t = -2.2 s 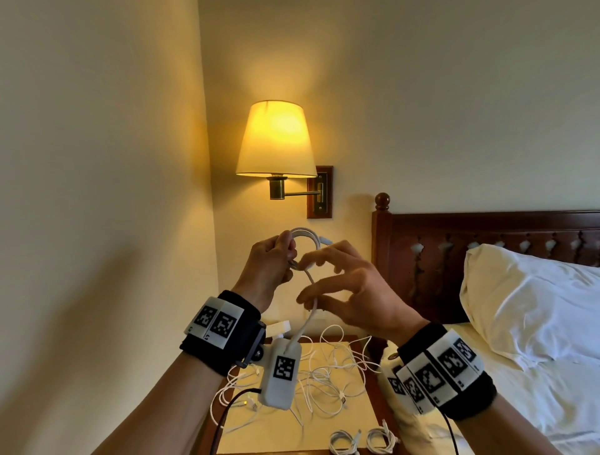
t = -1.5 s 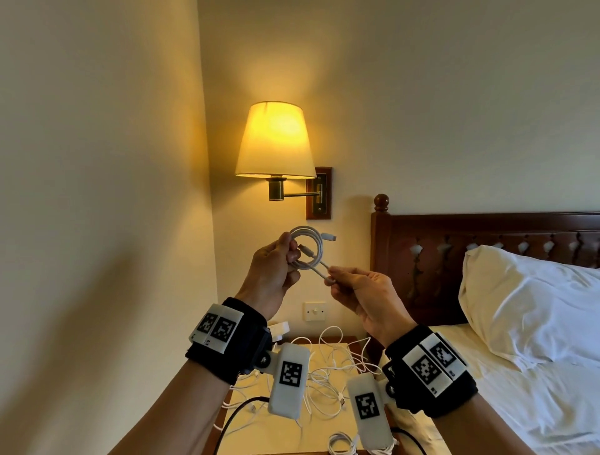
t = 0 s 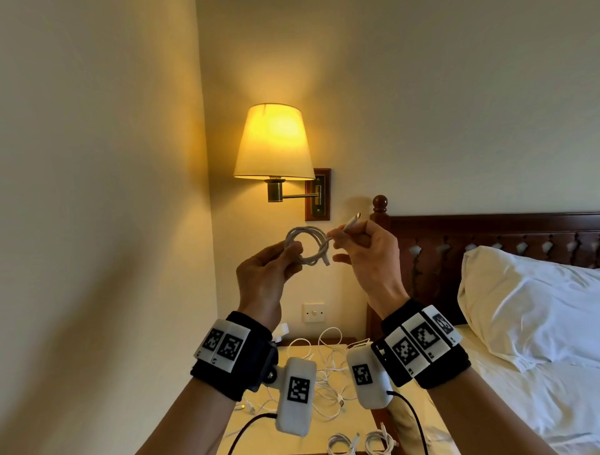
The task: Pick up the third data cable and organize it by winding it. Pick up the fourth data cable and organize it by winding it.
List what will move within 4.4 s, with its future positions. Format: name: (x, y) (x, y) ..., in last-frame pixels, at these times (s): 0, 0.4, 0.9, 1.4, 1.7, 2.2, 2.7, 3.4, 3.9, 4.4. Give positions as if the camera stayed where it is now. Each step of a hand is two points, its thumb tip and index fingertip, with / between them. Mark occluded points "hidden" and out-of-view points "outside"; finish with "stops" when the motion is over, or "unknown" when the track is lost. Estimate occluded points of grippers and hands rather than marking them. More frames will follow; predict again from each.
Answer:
white data cable: (307, 246) (320, 254) (307, 264) (316, 268) (314, 266) (313, 260) (320, 267) (312, 313) hidden hidden
left hand: (299, 245)/(298, 241) (309, 254)/(310, 237) (297, 248)/(300, 244) (305, 266)/(308, 265) (302, 264)/(306, 264) (300, 260)/(302, 261) (307, 267)/(306, 265) (305, 318)/(308, 319) unknown
right hand: (338, 232)/(338, 230) (340, 232)/(336, 226) (324, 250)/(309, 262) (331, 254)/(321, 249) (331, 250)/(321, 239) (320, 261)/(313, 249) (331, 249)/(334, 243) (353, 322)/(352, 305) unknown

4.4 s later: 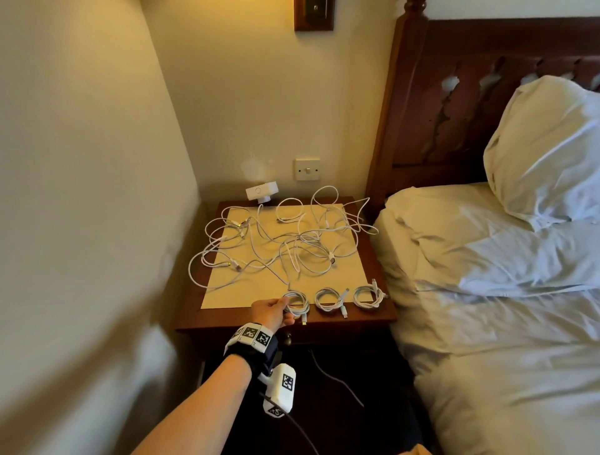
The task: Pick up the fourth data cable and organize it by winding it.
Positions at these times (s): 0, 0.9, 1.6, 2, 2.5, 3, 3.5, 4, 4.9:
white data cable: (251, 251) (251, 251) hidden hidden hidden hidden outside (206, 110) (281, 237)

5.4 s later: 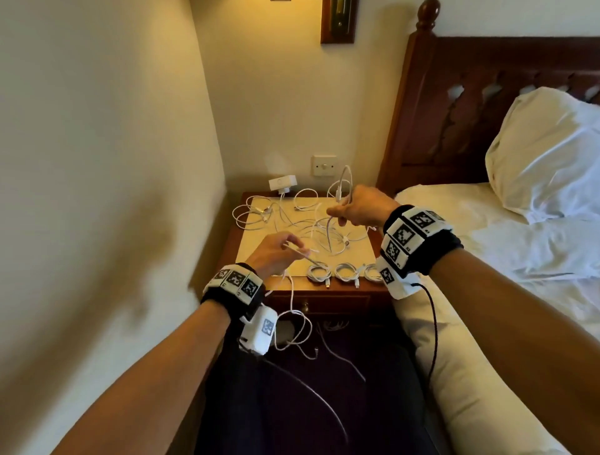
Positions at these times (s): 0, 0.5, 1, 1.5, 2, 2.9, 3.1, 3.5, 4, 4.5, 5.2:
white data cable: (309, 255) (293, 230) (303, 198) (315, 173) (303, 127) outside outside outside outside outside outside
left hand: (307, 251)/(302, 245) (290, 205)/(291, 217) (291, 173)/(295, 191) (298, 164)/(304, 177) (285, 61)/(290, 96) outside outside outside outside outside outside
right hand: (326, 211)/(340, 227) (315, 223)/(321, 202) (307, 320)/(309, 322) (275, 304)/(282, 297) (296, 183)/(291, 185) outside outside outside outside outside outside/(367, 14)

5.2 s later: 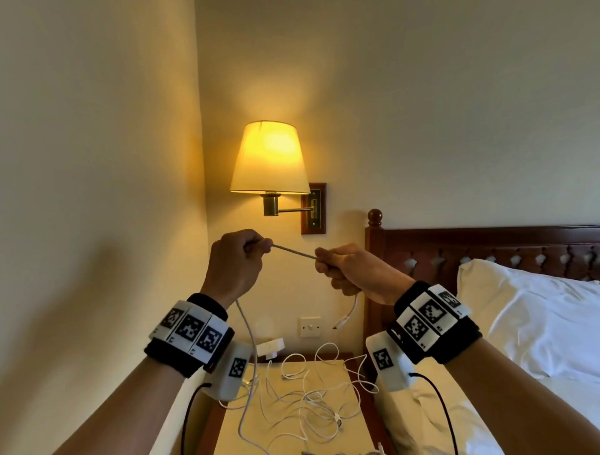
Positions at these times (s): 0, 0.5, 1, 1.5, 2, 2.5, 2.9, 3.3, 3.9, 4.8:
white data cable: (281, 249) (275, 254) (329, 300) (319, 275) (323, 267) (330, 294) (320, 295) (312, 299) (327, 289) (344, 274)
left hand: (265, 237)/(266, 246) (247, 245)/(250, 254) (325, 323)/(320, 352) (313, 243)/(309, 264) (297, 300)/(298, 323) (331, 292)/(319, 320) (318, 269)/(303, 289) (308, 268)/(293, 296) (339, 300)/(326, 327) (315, 349)/(310, 376)
right hand: (320, 243)/(322, 268) (329, 253)/(330, 272) (335, 242)/(319, 253) (328, 254)/(310, 272) (342, 241)/(336, 246) (324, 265)/(313, 282) (319, 270)/(304, 290) (321, 269)/(315, 280) (330, 262)/(318, 283) (357, 247)/(345, 258)

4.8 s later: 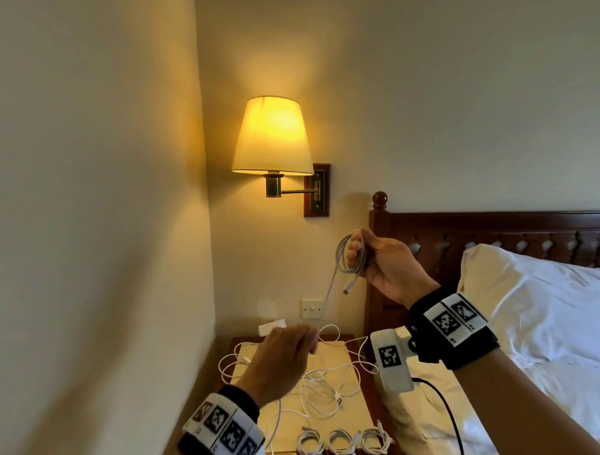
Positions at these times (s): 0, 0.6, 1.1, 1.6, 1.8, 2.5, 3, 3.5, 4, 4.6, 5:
white data cable: (349, 255) (320, 291) (343, 249) (324, 285) (319, 286) (312, 298) (309, 297) (310, 304) (301, 303) (341, 278) (336, 271)
left hand: (318, 330)/(312, 356) (324, 264)/(306, 272) (294, 312)/(288, 336) (323, 275)/(310, 278) (317, 269)/(314, 259) (300, 268)/(308, 292) (295, 271)/(302, 288) (292, 276)/(305, 300) (286, 273)/(296, 297) (267, 297)/(272, 310) (322, 319)/(308, 337)
right hand: (363, 228)/(350, 239) (326, 259)/(317, 282) (362, 225)/(358, 232) (320, 260)/(313, 282) (324, 255)/(312, 276) (319, 269)/(309, 289) (324, 279)/(323, 282) (313, 294)/(327, 281) (320, 287)/(310, 308) (365, 256)/(356, 267) (339, 256)/(331, 277)

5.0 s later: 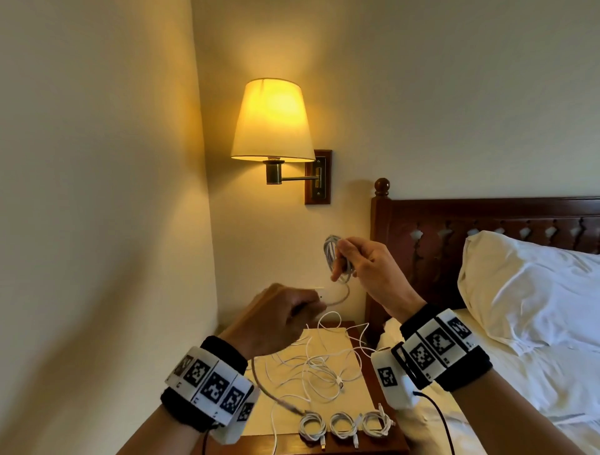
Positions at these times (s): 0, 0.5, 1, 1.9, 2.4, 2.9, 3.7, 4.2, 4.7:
white data cable: (338, 257) (323, 286) (330, 268) (321, 268) (320, 264) (321, 258) (323, 259) (315, 245) (309, 237)
left hand: (325, 306)/(310, 324) (314, 261)/(305, 269) (287, 296)/(291, 308) (296, 269)/(304, 271) (319, 247)/(321, 268) (307, 271)/(303, 267) (311, 224)/(317, 240) (297, 223)/(304, 242) (286, 221)/(297, 236)
right hand: (342, 241)/(334, 263) (325, 258)/(320, 282) (347, 238)/(344, 253) (336, 241)/(336, 253) (337, 236)/(333, 249) (343, 233)/(333, 246) (326, 225)/(323, 246) (343, 246)/(334, 227) (364, 255)/(355, 248)

